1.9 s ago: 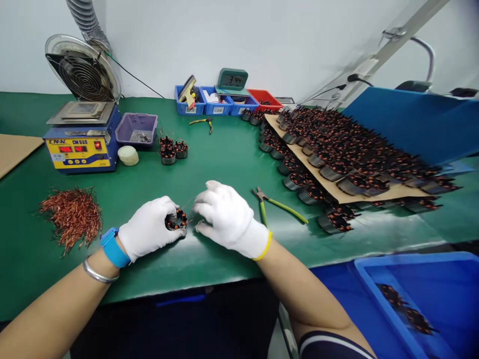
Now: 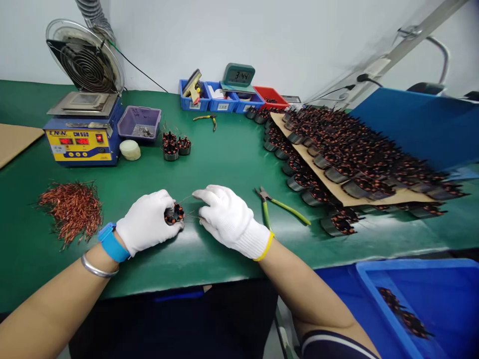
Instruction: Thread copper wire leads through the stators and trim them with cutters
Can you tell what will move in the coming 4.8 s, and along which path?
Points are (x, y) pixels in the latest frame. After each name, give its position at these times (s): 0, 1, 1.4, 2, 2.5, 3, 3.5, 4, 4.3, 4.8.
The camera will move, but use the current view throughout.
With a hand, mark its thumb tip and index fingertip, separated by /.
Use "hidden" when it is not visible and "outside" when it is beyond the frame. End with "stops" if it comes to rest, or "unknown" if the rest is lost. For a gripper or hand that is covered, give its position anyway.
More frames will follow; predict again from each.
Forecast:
copper-wound stator: (174, 214) (176, 219) (177, 220) (185, 214) (186, 204) (188, 221) (187, 209) (188, 223) (186, 214) (182, 227)
left hand: (181, 220)/(171, 217) (182, 227)/(173, 222) (181, 228)/(174, 222) (184, 212)/(174, 191) (186, 221)/(187, 197) (176, 202)/(164, 208) (187, 235)/(190, 219) (187, 205)/(192, 224) (185, 220)/(172, 231) (190, 238)/(183, 232)
right hand: (203, 219)/(202, 215) (198, 214)/(189, 211) (197, 222)/(189, 205) (200, 209)/(194, 210) (205, 208)/(199, 208) (204, 213)/(201, 217) (204, 212)/(201, 216) (203, 212)/(201, 215) (203, 212)/(198, 214) (200, 218)/(194, 216)

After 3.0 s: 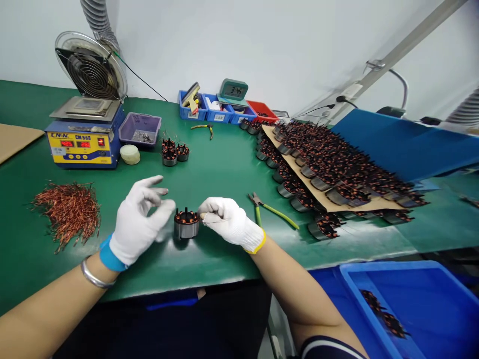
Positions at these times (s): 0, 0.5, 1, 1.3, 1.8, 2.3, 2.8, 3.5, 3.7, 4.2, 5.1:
copper-wound stator: (186, 223) (187, 212) (187, 225) (185, 217) (180, 230) (177, 225) (173, 219) (171, 212) (182, 219) (179, 219) (202, 201)
left hand: (177, 204)/(165, 210) (188, 235)/(189, 221) (187, 207)/(190, 227) (185, 221)/(173, 232) (188, 240)/(181, 234) (185, 232)/(179, 226) (180, 222)/(172, 215) (178, 208)/(168, 188) (184, 217)/(180, 190) (184, 216)/(180, 188) (174, 196)/(173, 197)
right hand: (202, 216)/(199, 219) (202, 215)/(199, 218) (201, 215)/(199, 218) (201, 215)/(196, 217) (198, 221)/(192, 219) (201, 209)/(194, 195) (209, 215)/(211, 210) (189, 217)/(188, 202) (186, 205)/(184, 206) (180, 219)/(176, 209) (202, 196)/(196, 191)

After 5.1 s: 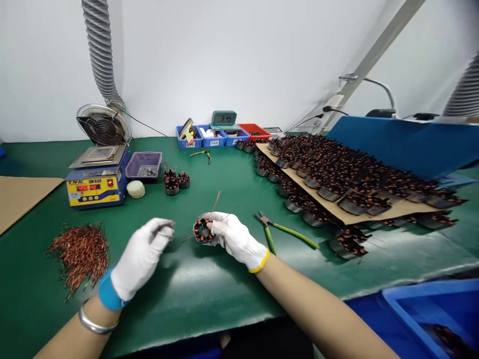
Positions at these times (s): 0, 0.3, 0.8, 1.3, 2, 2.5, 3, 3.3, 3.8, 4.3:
copper-wound stator: (204, 230) (207, 227) (183, 256) (174, 252) (175, 244) (175, 243) (176, 244) (175, 244) (175, 244) (171, 245)
green-handled cutters: (274, 227) (274, 227) (274, 227) (274, 227) (270, 235) (230, 277) (212, 273) (211, 271) (210, 272) (208, 270)
left hand: (176, 230)/(176, 229) (172, 229)/(164, 247) (186, 258)/(185, 247) (183, 253)/(179, 247) (185, 247)/(179, 244) (184, 245)/(178, 244) (183, 246)/(179, 242) (182, 247)/(180, 243) (182, 246)/(180, 244) (182, 250)/(177, 238)
right hand: (204, 225)/(198, 219) (208, 223)/(200, 219) (183, 258)/(180, 242) (233, 220)/(233, 211) (277, 250)/(276, 236) (238, 295)/(218, 253) (213, 295)/(197, 254) (211, 292)/(196, 253) (210, 292)/(195, 254) (205, 286)/(192, 256)

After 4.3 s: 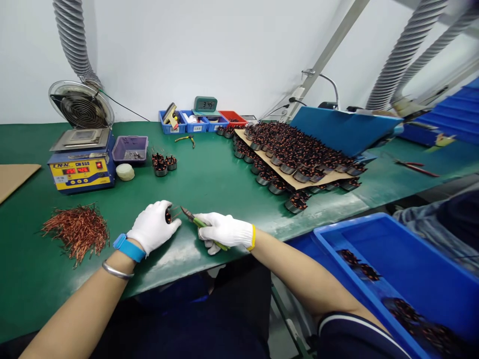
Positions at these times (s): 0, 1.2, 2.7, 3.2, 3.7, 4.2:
copper-wound stator: (168, 215) (166, 218) (154, 223) (228, 207) (282, 190) (292, 197)
green-handled cutters: (201, 225) (201, 237) (205, 219) stops
left hand: (178, 218)/(172, 210) (172, 217)/(169, 218) (139, 181)/(133, 180) (140, 189)/(138, 181) (162, 194)/(157, 192) (162, 195)/(157, 193)
right hand: (199, 238)/(187, 221) (203, 242)/(190, 233) (159, 242)/(158, 225) (226, 214)/(229, 210) (272, 198)/(274, 185) unknown

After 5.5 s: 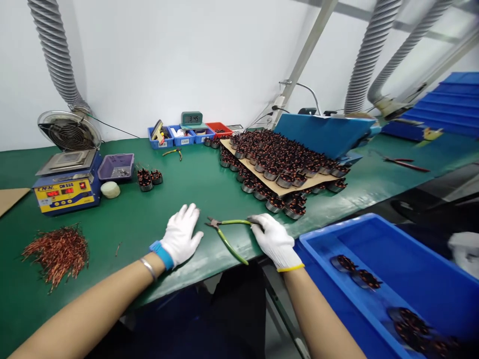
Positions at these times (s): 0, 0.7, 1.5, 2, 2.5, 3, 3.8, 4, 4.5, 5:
copper-wound stator: (144, 177) (144, 177) (144, 177) (144, 177) (144, 177) (143, 176) (160, 226) (165, 232) (163, 231) (152, 233)
left hand: (201, 233)/(199, 212) (170, 214)/(148, 202) (193, 219)/(181, 202) (194, 221)/(172, 197) (175, 208)/(150, 198) (160, 190)/(151, 188) (173, 234)/(155, 201) (173, 241)/(156, 204) (157, 232)/(150, 238) (160, 250)/(148, 209)
right hand: (254, 224)/(248, 220) (250, 209)/(254, 196) (195, 160)/(209, 156) (192, 191)/(189, 182) (211, 237)/(218, 220) (220, 233)/(224, 222) (164, 229)/(152, 210) (179, 204)/(174, 196) (166, 244)/(160, 224) (160, 230)/(162, 226)

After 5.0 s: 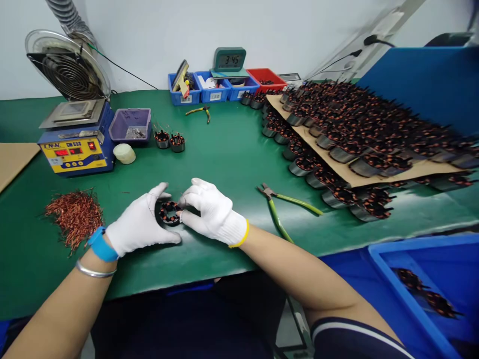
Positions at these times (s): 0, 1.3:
left hand: (178, 236)/(165, 184) (183, 214)/(177, 204)
right hand: (179, 214)/(181, 207) (186, 205)/(185, 200)

